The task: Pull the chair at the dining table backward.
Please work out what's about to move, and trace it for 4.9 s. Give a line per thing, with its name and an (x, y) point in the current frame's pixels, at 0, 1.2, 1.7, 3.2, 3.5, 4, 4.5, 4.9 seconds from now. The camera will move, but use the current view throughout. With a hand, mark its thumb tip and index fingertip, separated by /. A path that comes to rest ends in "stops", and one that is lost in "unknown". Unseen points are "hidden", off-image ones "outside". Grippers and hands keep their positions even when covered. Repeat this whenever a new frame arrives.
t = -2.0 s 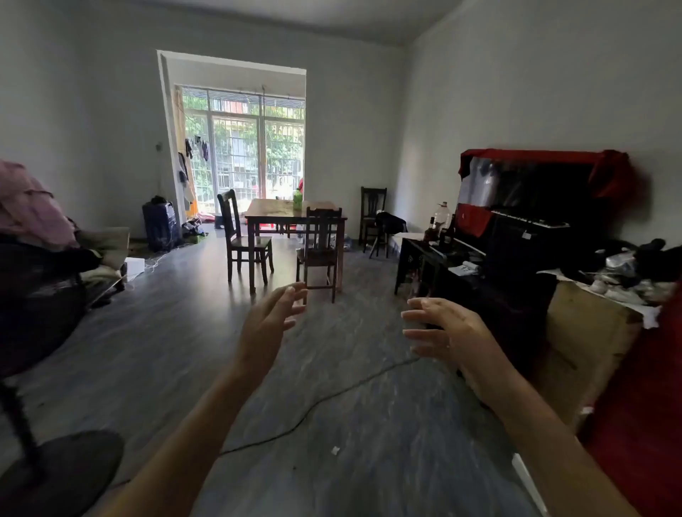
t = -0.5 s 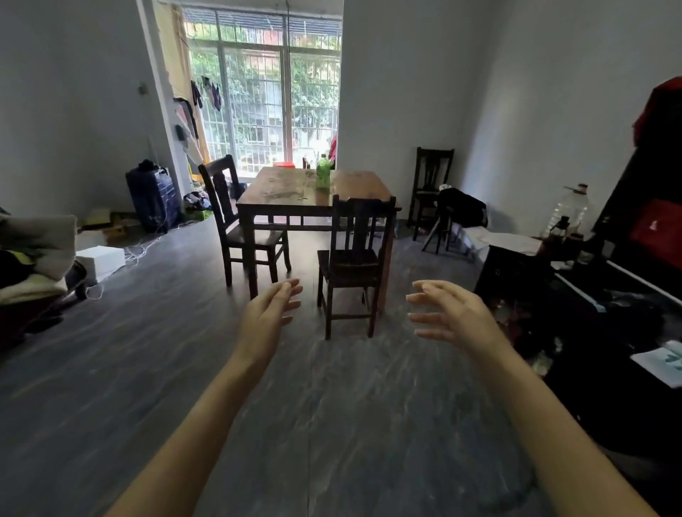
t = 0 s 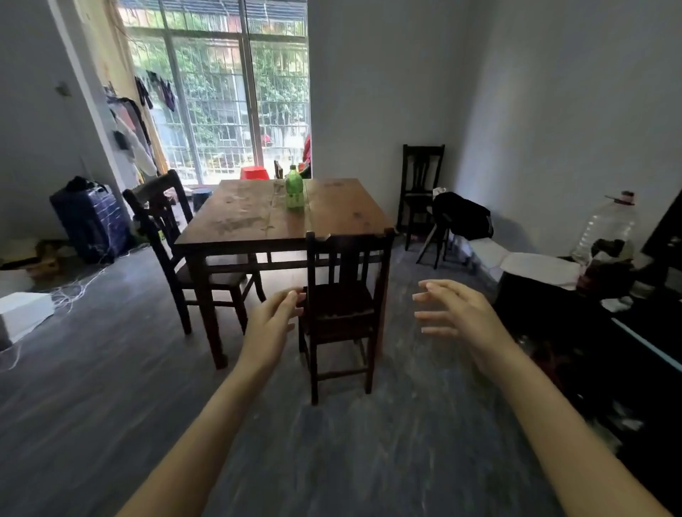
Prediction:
dark reddish wooden chair: (341, 304) (343, 313) (345, 324) outside outside stops
left hand: (294, 291)/(309, 286) (345, 250)/(337, 244) (351, 270)/(342, 266) outside outside outside outside outside
right hand: (428, 282)/(416, 283) (358, 250)/(364, 245) (368, 270)/(378, 260) outside outside outside outside outside

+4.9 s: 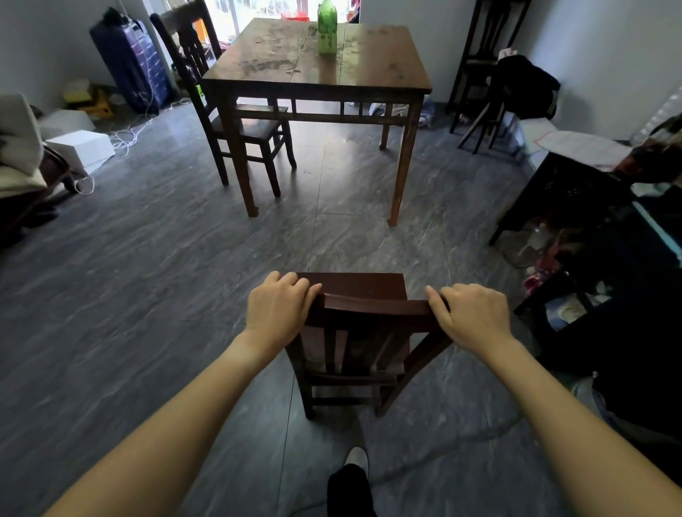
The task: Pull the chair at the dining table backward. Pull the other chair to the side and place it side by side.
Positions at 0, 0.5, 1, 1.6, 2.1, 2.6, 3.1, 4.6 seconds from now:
dark wooden chair with curved top rail: (229, 120) (229, 120) (229, 120) (229, 120) (229, 120) (229, 120) (239, 112) (204, 127)
left hand: (316, 290)/(297, 305) (200, 246)/(203, 242) (47, 126)/(63, 121) (26, 19)/(32, 18) outside outside (189, 5)/outside (125, 29)/(117, 27)
right hand: (428, 290)/(452, 315) (324, 238)/(331, 236) (162, 113)/(173, 109) (97, 15)/(105, 12) outside outside (166, 21)/(185, 15) (120, 44)/(125, 39)

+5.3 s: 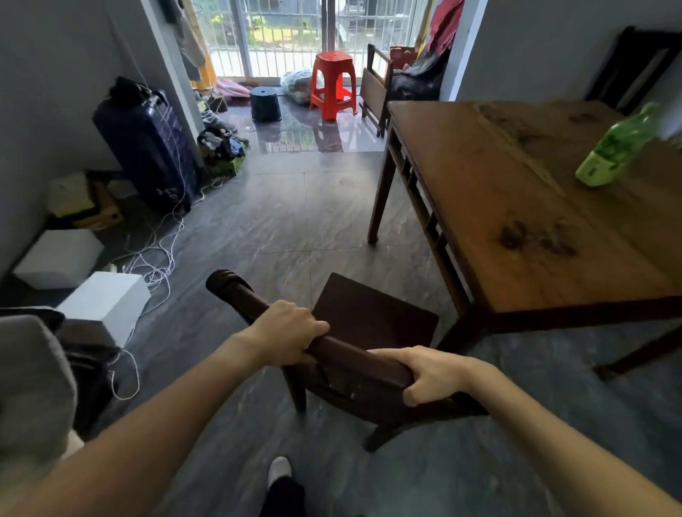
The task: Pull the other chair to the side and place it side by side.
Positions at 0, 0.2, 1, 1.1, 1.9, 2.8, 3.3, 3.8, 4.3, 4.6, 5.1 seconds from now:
dark wooden chair with curved top rail: (357, 350) (362, 380) outside outside outside outside outside outside outside outside outside
left hand: (320, 357)/(317, 334) (340, 423)/(331, 398) outside outside unknown
right hand: (403, 398)/(361, 354) (425, 459)/(420, 426) outside outside unknown

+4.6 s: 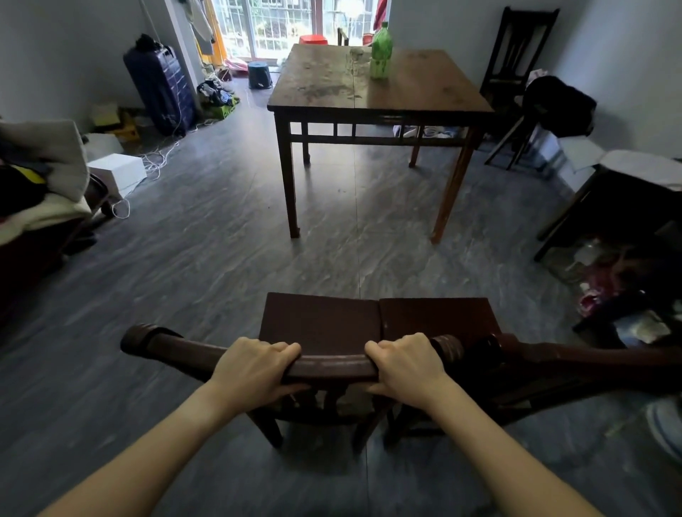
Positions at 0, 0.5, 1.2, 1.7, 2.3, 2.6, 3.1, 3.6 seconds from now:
dark wooden chair with curved top rail: (318, 367) (323, 373) (350, 376) (354, 365) (349, 365) (338, 363) (332, 361) (339, 374)
left hand: (304, 390)/(283, 365) (321, 404)/(303, 373) (244, 389)/(238, 362) (235, 389)/(232, 362) (243, 376)/(232, 355) (238, 370)/(231, 348) (274, 374)/(259, 353) (325, 379)/(299, 349)
right hand: (363, 402)/(388, 370) (370, 397)/(393, 368) (434, 378)/(431, 327) (434, 366)/(449, 335) (433, 358)/(445, 328) (424, 357)/(440, 327) (425, 360)/(440, 320) (419, 356)/(441, 330)

